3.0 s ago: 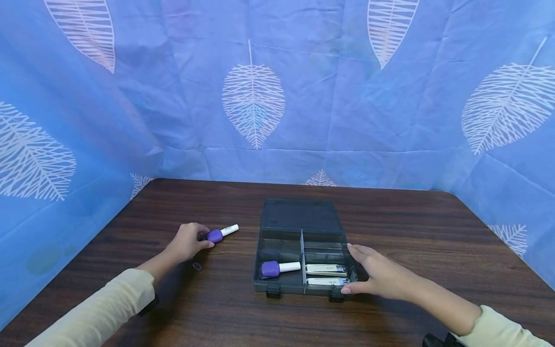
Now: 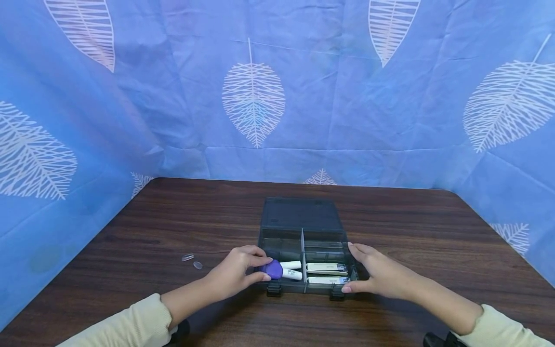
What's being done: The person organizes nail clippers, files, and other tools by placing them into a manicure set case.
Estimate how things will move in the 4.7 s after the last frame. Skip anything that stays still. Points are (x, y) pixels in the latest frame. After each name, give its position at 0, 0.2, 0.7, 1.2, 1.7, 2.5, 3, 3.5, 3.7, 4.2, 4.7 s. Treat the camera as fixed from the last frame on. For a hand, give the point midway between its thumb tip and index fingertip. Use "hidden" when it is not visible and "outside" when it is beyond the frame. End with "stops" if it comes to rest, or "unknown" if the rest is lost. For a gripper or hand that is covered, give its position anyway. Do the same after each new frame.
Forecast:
clear artificial nail tip: (198, 265) (198, 265) (198, 265) (198, 265) (198, 265) (198, 265) (200, 264) (208, 262) (215, 259) (234, 247) (252, 240)
left hand: (278, 269) (279, 272) (274, 273) (240, 256) (205, 261) (202, 268) (202, 267) (211, 265) (217, 262) (237, 251) (257, 242)

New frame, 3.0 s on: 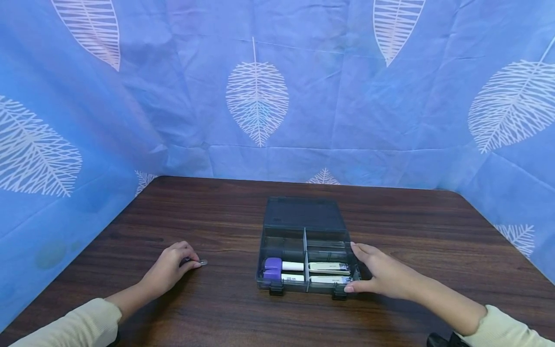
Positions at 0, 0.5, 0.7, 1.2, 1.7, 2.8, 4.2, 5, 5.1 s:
clear artificial nail tip: (203, 262) (211, 260) (217, 257) (236, 246) (255, 238) (287, 236) (291, 249) stops
left hand: (205, 265) (213, 263) (219, 260) (240, 249) (260, 241) (292, 239) (291, 233) (261, 233) (255, 232)

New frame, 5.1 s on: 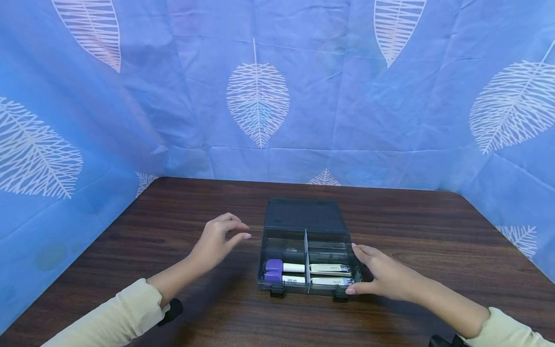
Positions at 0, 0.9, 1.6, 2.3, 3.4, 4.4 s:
clear artificial nail tip: hidden hidden (192, 256) (194, 255) (245, 238) (280, 244)
left hand: (256, 234) (203, 252) (197, 262) (198, 258) (249, 242) (284, 244)

